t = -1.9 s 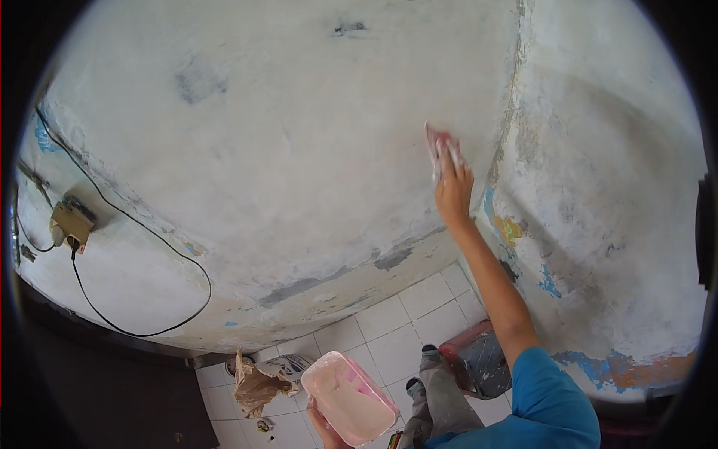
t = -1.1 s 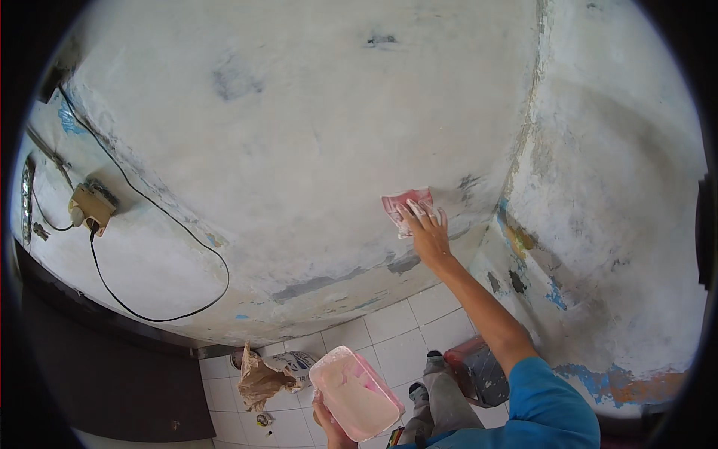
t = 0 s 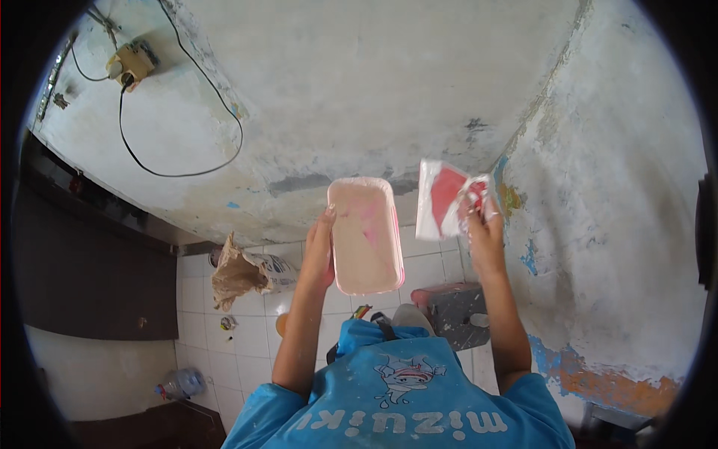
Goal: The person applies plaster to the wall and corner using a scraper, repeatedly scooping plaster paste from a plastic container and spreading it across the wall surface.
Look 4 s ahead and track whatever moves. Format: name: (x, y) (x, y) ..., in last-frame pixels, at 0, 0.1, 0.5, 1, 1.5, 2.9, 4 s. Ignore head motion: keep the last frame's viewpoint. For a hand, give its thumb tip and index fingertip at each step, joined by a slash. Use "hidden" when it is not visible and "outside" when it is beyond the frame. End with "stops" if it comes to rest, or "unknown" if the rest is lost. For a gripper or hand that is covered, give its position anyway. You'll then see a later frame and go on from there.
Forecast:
red plastic scraper: (449, 200) (451, 199) (437, 251) (477, 217) (466, 232) (370, 219) (429, 112)
pink plastic plaster container: (366, 236) (377, 237) (383, 240) (409, 254) (406, 261) (324, 234) (278, 254)
left hand: (329, 210)/(349, 209) (343, 206)/(363, 207) (354, 197)/(377, 203) (399, 213)/(399, 212) (422, 218)/(405, 222) (289, 214)/(311, 213) (247, 235)/(269, 232)
right hand: (460, 207)/(456, 196) (463, 216)/(455, 203) (473, 265)/(452, 263) (491, 207)/(490, 188) (471, 214)/(467, 201) (381, 211)/(376, 202) (413, 125)/(431, 113)

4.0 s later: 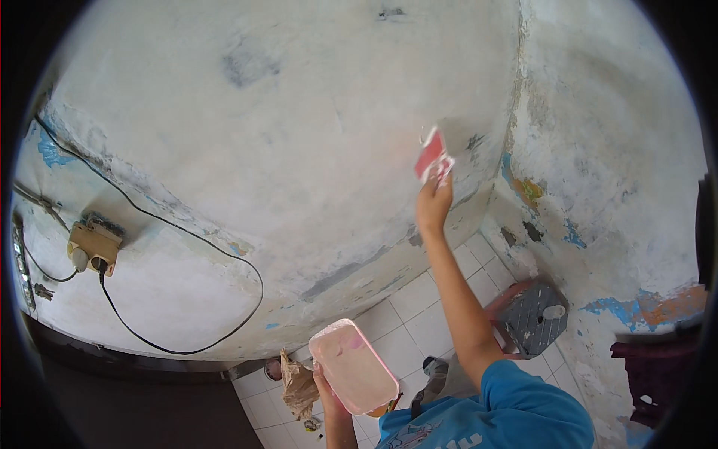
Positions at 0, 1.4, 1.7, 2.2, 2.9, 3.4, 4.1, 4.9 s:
red plastic scraper: (433, 157) (353, 126) (325, 222) (415, 293) (516, 304) (512, 319) (463, 353) (329, 139)
pink plastic plaster container: (353, 367) (357, 379) (345, 370) (361, 348) (431, 341) (467, 353) (407, 345) (323, 361)
left hand: (315, 365)/(332, 349) (318, 383)/(333, 361) (306, 375)/(319, 354) (312, 344)/(331, 326) (387, 333)/(401, 319) (464, 323)/(445, 305) (376, 333)/(383, 322) (285, 360)/(307, 339)
right hand: (425, 178)/(435, 157) (355, 161)/(355, 130) (336, 224)/(332, 211) (430, 297)/(420, 287) (545, 296)/(529, 297) (520, 300)/(501, 288) (466, 335)/(451, 327) (350, 148)/(352, 130)

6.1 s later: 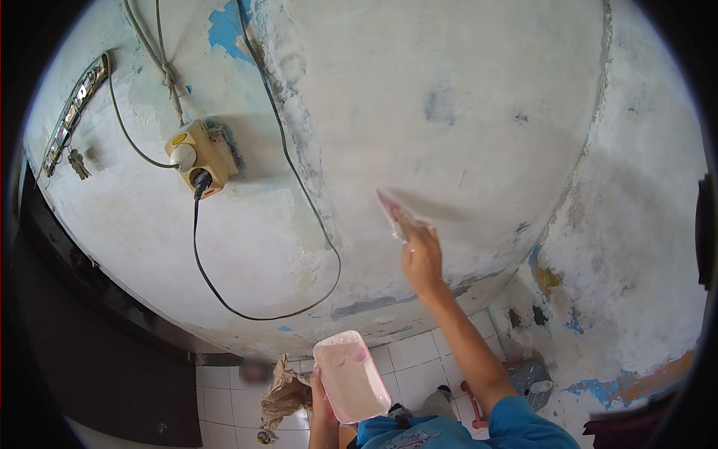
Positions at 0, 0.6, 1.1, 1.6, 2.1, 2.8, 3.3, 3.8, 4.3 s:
red plastic scraper: (394, 214) (402, 204) (399, 232) (394, 249) (381, 245) (384, 208) (385, 220) (375, 290) (417, 382)
pink plastic plaster container: (351, 377) (354, 386) (354, 394) (353, 405) (356, 426) (334, 435) (329, 432) (329, 430) (367, 392)
left hand: (315, 367)/(337, 357) (317, 377)/(339, 365) (317, 385)/(338, 374) (317, 398)/(339, 386) (319, 424)/(337, 411) (301, 430)/(320, 418) (294, 426)/(314, 414) (293, 420)/(312, 409) (333, 377)/(349, 368)
right hand: (409, 235)/(401, 209) (412, 230)/(398, 205) (405, 257)/(391, 235) (400, 270)/(388, 248) (391, 266)/(376, 246) (388, 238)/(376, 213) (391, 247)/(377, 224) (385, 301)/(376, 285) (430, 380)/(425, 371)

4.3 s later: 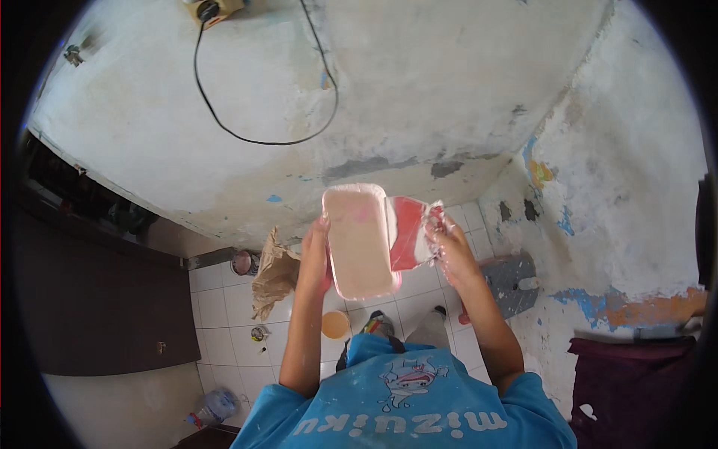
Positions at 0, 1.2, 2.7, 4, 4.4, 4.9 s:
red plastic scraper: (413, 231) (560, 191) (531, 162) (536, 109) (521, 115) (511, 119)
pink plastic plaster container: (360, 241) (516, 205) (473, 199) (484, 219) (470, 231) (456, 254)
left hand: (325, 222)/(341, 216) (525, 170)/(505, 171) (457, 171)/(464, 179) (469, 193)/(465, 203) (453, 209)/(449, 213) (437, 234)/(437, 237)
right hand: (427, 227)/(422, 220) (567, 181)/(561, 166) (537, 166)/(535, 164) (528, 120)/(535, 110) (512, 126)/(518, 108) (515, 133)/(515, 116)

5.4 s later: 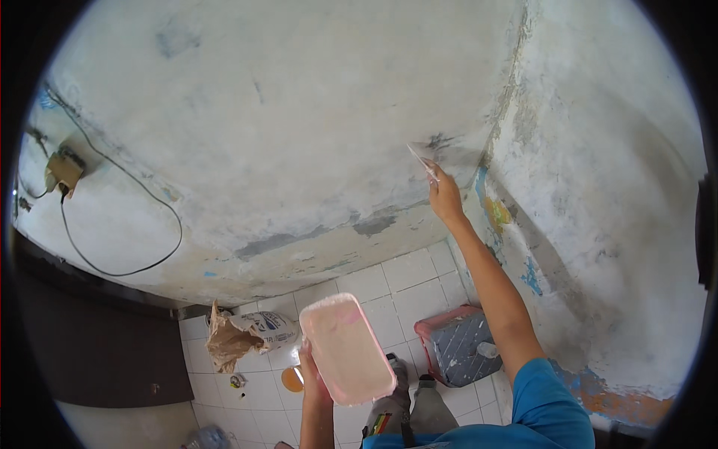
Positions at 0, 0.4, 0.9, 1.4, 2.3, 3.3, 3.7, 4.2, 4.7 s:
red plastic scraper: (423, 163) (416, 295) (450, 353) (461, 297) outside outside outside outside outside
pink plastic plaster container: (347, 349) (369, 347) (378, 365) (338, 361) (338, 261) (346, 238) (347, 233) (346, 234) (319, 233)
left hand: (305, 340)/(326, 327) (319, 342)/(344, 322) (327, 361)/(354, 339) (284, 353)/(316, 330) (277, 252)/(305, 236) (295, 212)/(324, 201) (289, 220)/(322, 206) (292, 222)/(326, 204) (264, 223)/(299, 208)
right hand: (431, 180)/(427, 163) (439, 283)/(431, 267) (469, 344)/(465, 325) (479, 301)/(483, 286) outside outside outside outside outside

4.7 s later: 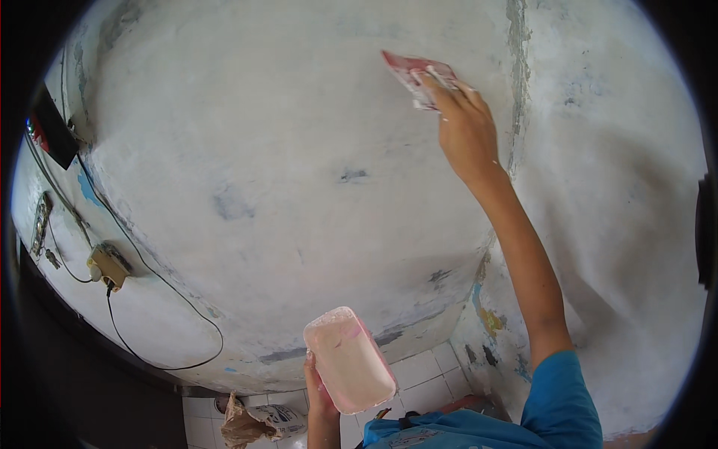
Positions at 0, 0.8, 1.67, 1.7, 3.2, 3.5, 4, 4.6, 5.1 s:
red plastic scraper: (421, 79) (383, 345) (383, 374) (384, 373) (428, 360) (476, 292) (477, 245) stops
pink plastic plaster container: (349, 360) (323, 363) (321, 380) (323, 381) (389, 351) (390, 347) (380, 349) (380, 353) (381, 357)
left hand: (308, 354)/(332, 340) (285, 350)/(302, 340) (290, 357)/(312, 352) (294, 358)/(314, 352) (364, 331)/(378, 333) (361, 329)/(380, 327) (352, 330)/(367, 327) (352, 333)/(367, 330) (352, 338)/(366, 335)
right hand: (446, 120)/(424, 87) (395, 339)/(393, 334) (404, 380)/(393, 372) (401, 377)/(393, 367) (435, 350)/(430, 339) (482, 301)/(482, 292) (472, 258)/(480, 247) (467, 255)/(474, 245) (472, 250)/(475, 247)

